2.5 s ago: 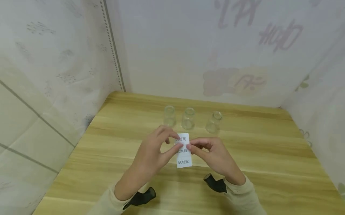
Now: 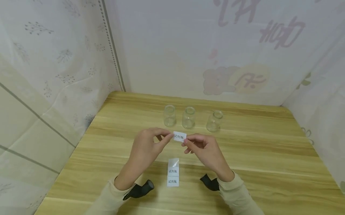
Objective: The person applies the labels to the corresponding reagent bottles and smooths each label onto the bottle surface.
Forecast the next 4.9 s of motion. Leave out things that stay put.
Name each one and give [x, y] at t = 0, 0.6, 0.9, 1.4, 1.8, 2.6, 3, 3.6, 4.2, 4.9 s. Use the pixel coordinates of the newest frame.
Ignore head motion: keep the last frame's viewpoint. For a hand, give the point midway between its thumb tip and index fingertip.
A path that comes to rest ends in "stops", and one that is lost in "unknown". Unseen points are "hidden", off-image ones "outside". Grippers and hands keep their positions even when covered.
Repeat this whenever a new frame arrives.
white printed label: [180, 137] [180, 138] [180, 137] [170, 116] [168, 120] stops
left hand: [168, 136] [171, 140] [171, 139] [162, 119] [161, 123] stops
right hand: [179, 142] [179, 139] [179, 138] [169, 119] [168, 123] stops

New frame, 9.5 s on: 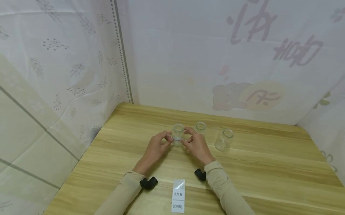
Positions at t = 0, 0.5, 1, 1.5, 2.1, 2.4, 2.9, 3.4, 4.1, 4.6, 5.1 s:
white label backing sheet: [178, 196] [178, 196] [178, 196] [178, 196] [188, 170] [195, 167] [198, 164] [199, 165] [203, 170] [197, 172] [191, 212]
white printed label: [178, 194] [178, 194] [178, 194] [178, 194] [189, 173] [195, 167] [197, 164] [197, 167] [201, 167] [195, 165] [189, 157]
white printed label: [178, 206] [178, 206] [178, 206] [177, 205] [188, 191] [195, 181] [197, 178] [199, 178] [200, 178] [195, 178] outside
left hand: [167, 142] [168, 142] [163, 140] [178, 186] [189, 173] [192, 161] [192, 163] [196, 174] [198, 175] [192, 168] [183, 159]
right hand: [178, 135] [177, 135] [180, 136] [187, 174] [191, 176] [195, 174] [197, 177] [199, 176] [200, 177] [197, 176] [194, 199]

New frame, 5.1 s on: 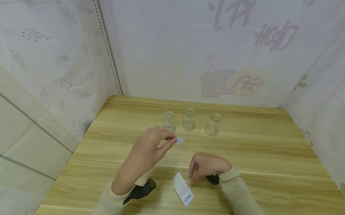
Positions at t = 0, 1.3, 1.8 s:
white printed label: [179, 141] [190, 137] hidden
left hand: [172, 142] [181, 137] unknown
right hand: [186, 178] [192, 140] unknown

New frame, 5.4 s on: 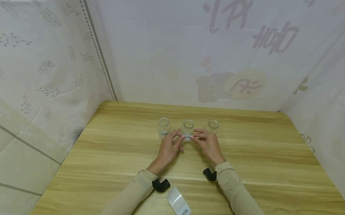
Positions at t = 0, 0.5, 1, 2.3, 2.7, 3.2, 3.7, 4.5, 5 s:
clear glass reagent bottle: [188, 131] [188, 131] [188, 131] [187, 131] [187, 131] [188, 132] [188, 132] [188, 132] [187, 138]
left hand: [180, 139] [179, 138] [180, 138] [179, 138] [179, 139] [179, 139] [178, 139] [177, 141] [178, 170]
right hand: [187, 138] [187, 137] [187, 137] [187, 139] [189, 138] [189, 137] [189, 138] [189, 138] [190, 158]

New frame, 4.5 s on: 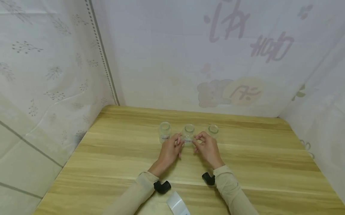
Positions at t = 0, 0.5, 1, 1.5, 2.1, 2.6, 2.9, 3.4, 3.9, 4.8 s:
white label backing sheet: [178, 205] [178, 205] [184, 210] [185, 210] [193, 167] [199, 170] [212, 167] [210, 163] [200, 165] outside
white printed label: outside outside [188, 214] [190, 213] [197, 178] [196, 180] [206, 174] [205, 171] [197, 180] [196, 156]
left hand: [178, 145] [178, 174] [175, 210] [177, 209] [188, 160] [192, 155] [198, 172] [195, 172] [190, 179] [186, 156]
right hand: [190, 142] [190, 162] [184, 193] [186, 209] [185, 178] [201, 174] [209, 169] [207, 165] [194, 171] [200, 159]

